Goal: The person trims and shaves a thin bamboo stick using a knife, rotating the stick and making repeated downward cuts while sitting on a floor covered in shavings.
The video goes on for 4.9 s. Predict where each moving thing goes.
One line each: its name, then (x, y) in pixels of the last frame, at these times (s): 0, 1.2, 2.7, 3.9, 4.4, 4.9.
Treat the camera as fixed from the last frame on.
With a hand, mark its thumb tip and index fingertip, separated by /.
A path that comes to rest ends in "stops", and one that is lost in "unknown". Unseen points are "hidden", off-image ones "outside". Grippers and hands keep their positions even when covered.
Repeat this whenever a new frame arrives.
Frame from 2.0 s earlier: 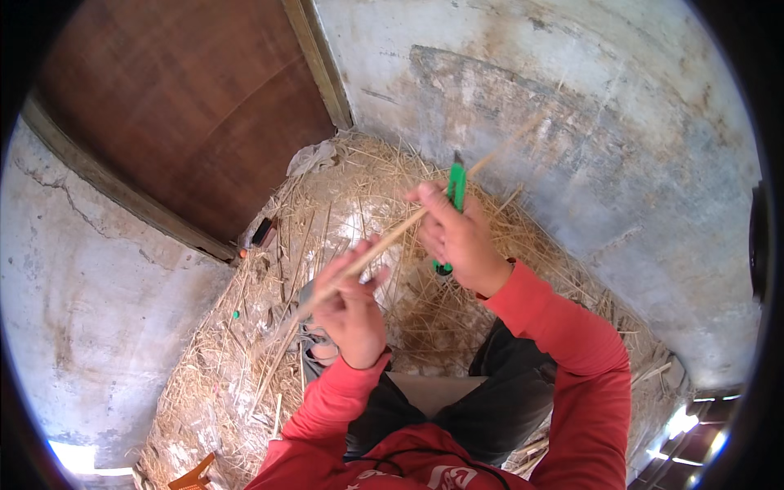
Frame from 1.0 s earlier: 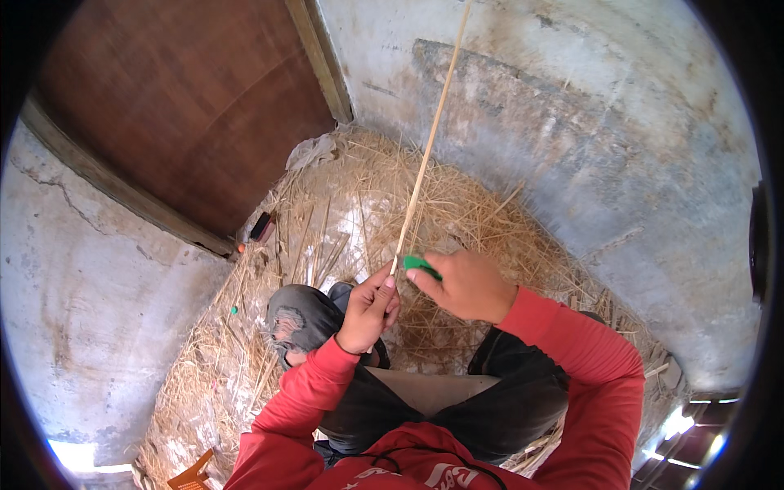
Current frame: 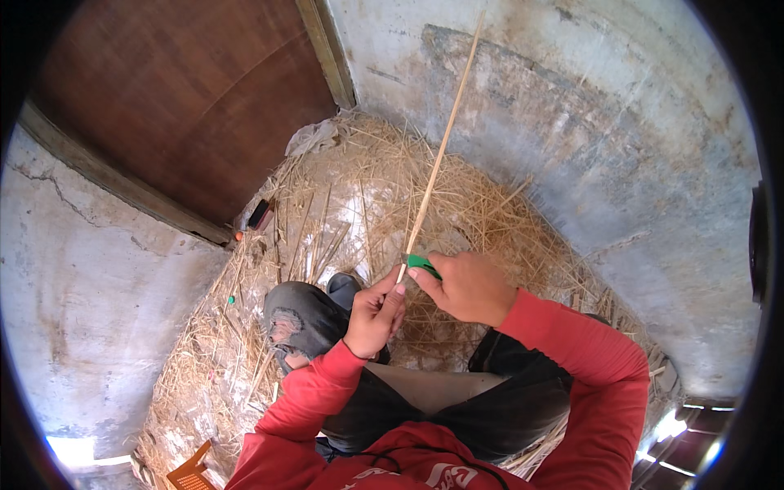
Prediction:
thin bamboo stick: (436, 169) (448, 173) (415, 210) (396, 228) (434, 233) (418, 213)
green utility knife: (434, 269) (449, 241) (426, 281) (417, 274) (524, 178) (433, 279)
left hand: (402, 288)/(407, 265) (402, 295)/(411, 275) (406, 278)/(412, 256) (399, 268)/(407, 285) (398, 295)/(423, 290) (399, 277)/(409, 254)
right hand: (418, 270)/(435, 267) (424, 247)/(427, 228) (418, 293)/(428, 276) (415, 280)/(429, 268) (509, 176)/(522, 183) (421, 290)/(439, 282)

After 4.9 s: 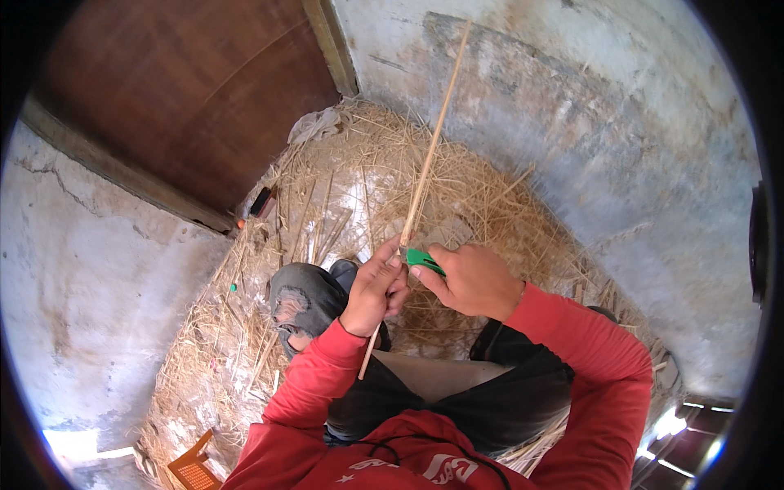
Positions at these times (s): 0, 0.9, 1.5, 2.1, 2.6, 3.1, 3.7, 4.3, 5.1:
thin bamboo stick: (418, 196) (384, 209) (397, 225) (393, 222) (418, 296) (472, 291) (491, 339) (441, 363) (475, 348)
green utility knife: (432, 262) (476, 189) (418, 274) (430, 281) (482, 206) (603, 287) (475, 370) (487, 350) (548, 346)
left hand: (398, 260)/(409, 237) (369, 287)/(384, 263) (386, 283)/(395, 262) (375, 298)/(392, 271) (396, 350)/(411, 324) (413, 369)/(437, 350) (452, 368)/(448, 369) (378, 409)/(373, 411) (407, 392)/(408, 386)
right hand: (420, 273)/(439, 266) (456, 194)/(473, 207) (407, 281)/(425, 270) (418, 293)/(441, 287) (468, 211)/(480, 230) (600, 287)/(582, 304) (466, 375)/(480, 378) (478, 351)/(489, 356) (544, 342)/(541, 342)

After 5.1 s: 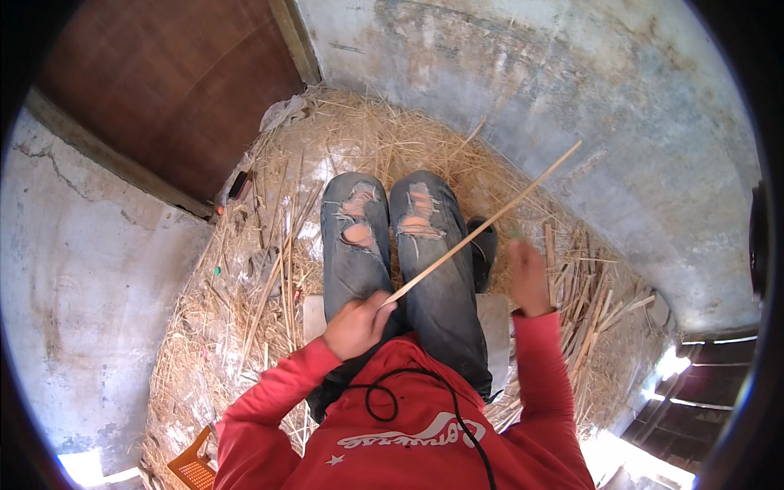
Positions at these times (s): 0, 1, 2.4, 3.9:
thin bamboo stick: (448, 255) (413, 277) (437, 264) (420, 274)
green utility knife: (519, 247) (464, 259) (459, 269) (493, 229)
left hand: (391, 308)/(392, 304) (345, 336)/(337, 332) (393, 308)/(386, 304) (351, 331)/(347, 341)
right hand: (513, 241)/(512, 248) (457, 260)/(471, 271) (450, 269)/(462, 283) (484, 227)/(484, 245)

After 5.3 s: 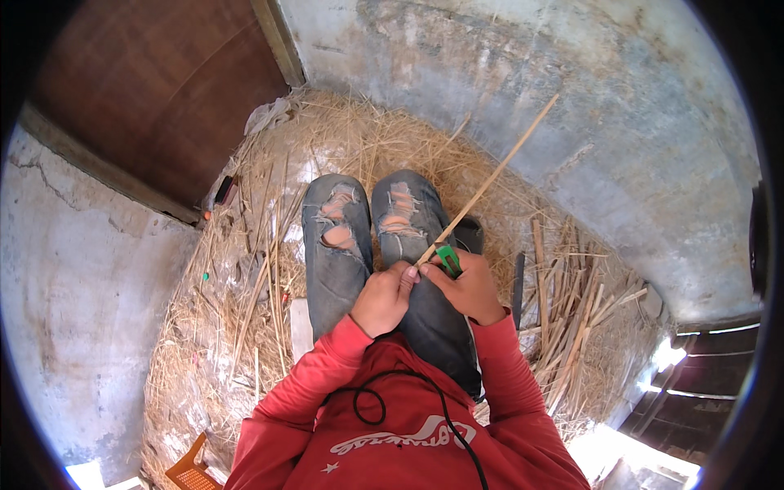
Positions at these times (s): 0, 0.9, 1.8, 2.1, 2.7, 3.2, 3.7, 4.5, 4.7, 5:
thin bamboo stick: (441, 239) (431, 251) (390, 293) (421, 257) (424, 259) (365, 229) (430, 182) (392, 205) (380, 203) (355, 181)
green utility knife: (451, 263) (437, 277) (555, 198) (466, 257) (441, 267) (577, 201) (504, 139) (484, 79) (469, 72) (445, 104)
left hand: (414, 270)/(413, 277) (411, 273)/(409, 282) (309, 365)/(309, 369) (384, 296)/(382, 294) (387, 297)/(383, 293) (297, 335)/(298, 333) (354, 305)/(353, 291) (352, 328)/(338, 291) (366, 260)/(363, 212) (365, 170)/(373, 145)
right hand: (429, 266)/(435, 266) (429, 279)/(444, 286) (547, 196)/(545, 216) (460, 256)/(470, 267) (431, 268)/(449, 280) (576, 192)/(563, 203) (468, 128)/(464, 132) (446, 75)/(449, 98) (427, 71)/(434, 101) (426, 109)/(445, 115)

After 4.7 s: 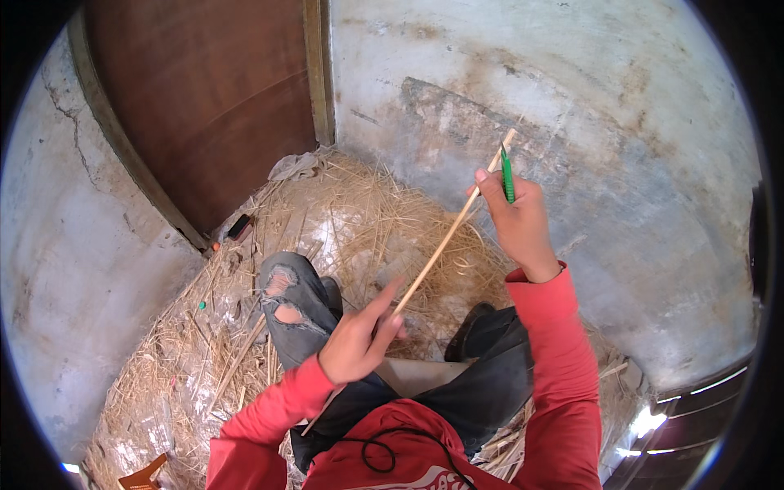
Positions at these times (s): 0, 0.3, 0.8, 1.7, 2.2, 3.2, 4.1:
thin bamboo stick: (423, 274) (394, 252) (404, 270) (407, 340) (445, 337) (364, 352) (345, 358)
green utility knife: (508, 180) (480, 201) (466, 222) (500, 283) (560, 288) (461, 324) (466, 310)
left hand: (400, 320)/(402, 280) (406, 245)/(412, 224) (414, 263)/(422, 251) (389, 351)/(411, 347) (359, 380)/(364, 383) (311, 385)/(307, 375) (304, 382)/(301, 371)
right hand: (480, 175)/(476, 198) (467, 203)/(477, 209) (457, 220)/(462, 227) (473, 280)/(477, 283) (547, 266)/(547, 286) (458, 330)/(451, 335) (463, 304)/(461, 309)

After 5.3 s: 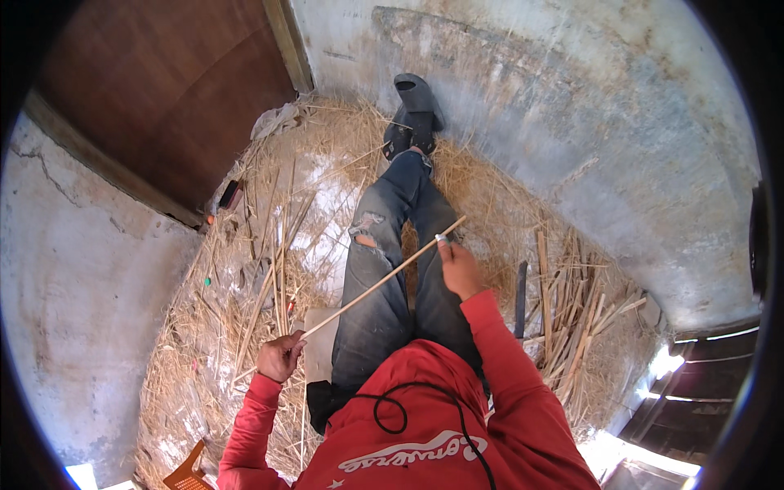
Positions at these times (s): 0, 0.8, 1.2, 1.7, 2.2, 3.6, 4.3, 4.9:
thin bamboo stick: (353, 303) (365, 290) (360, 295) (379, 278) (378, 274) (386, 259) (394, 254) (389, 260)
green utility knife: (445, 246) (388, 287) (421, 257) (418, 260) (389, 279) (390, 274) (401, 269) (394, 288)
left hand: (304, 344)/(301, 335) (348, 309)/(342, 301) (309, 339)/(311, 329) (324, 330)/(326, 323) (336, 325)/(335, 319) (351, 309)/(352, 308) (350, 310)/(351, 298) (348, 310)/(352, 293)
right hand: (442, 242)/(443, 252) (383, 287)/(387, 294) (414, 254)/(414, 262) (415, 258)/(415, 264) (383, 278)/(387, 283) (382, 273)/(387, 281) (383, 274)/(387, 275) (375, 301)/(379, 300)

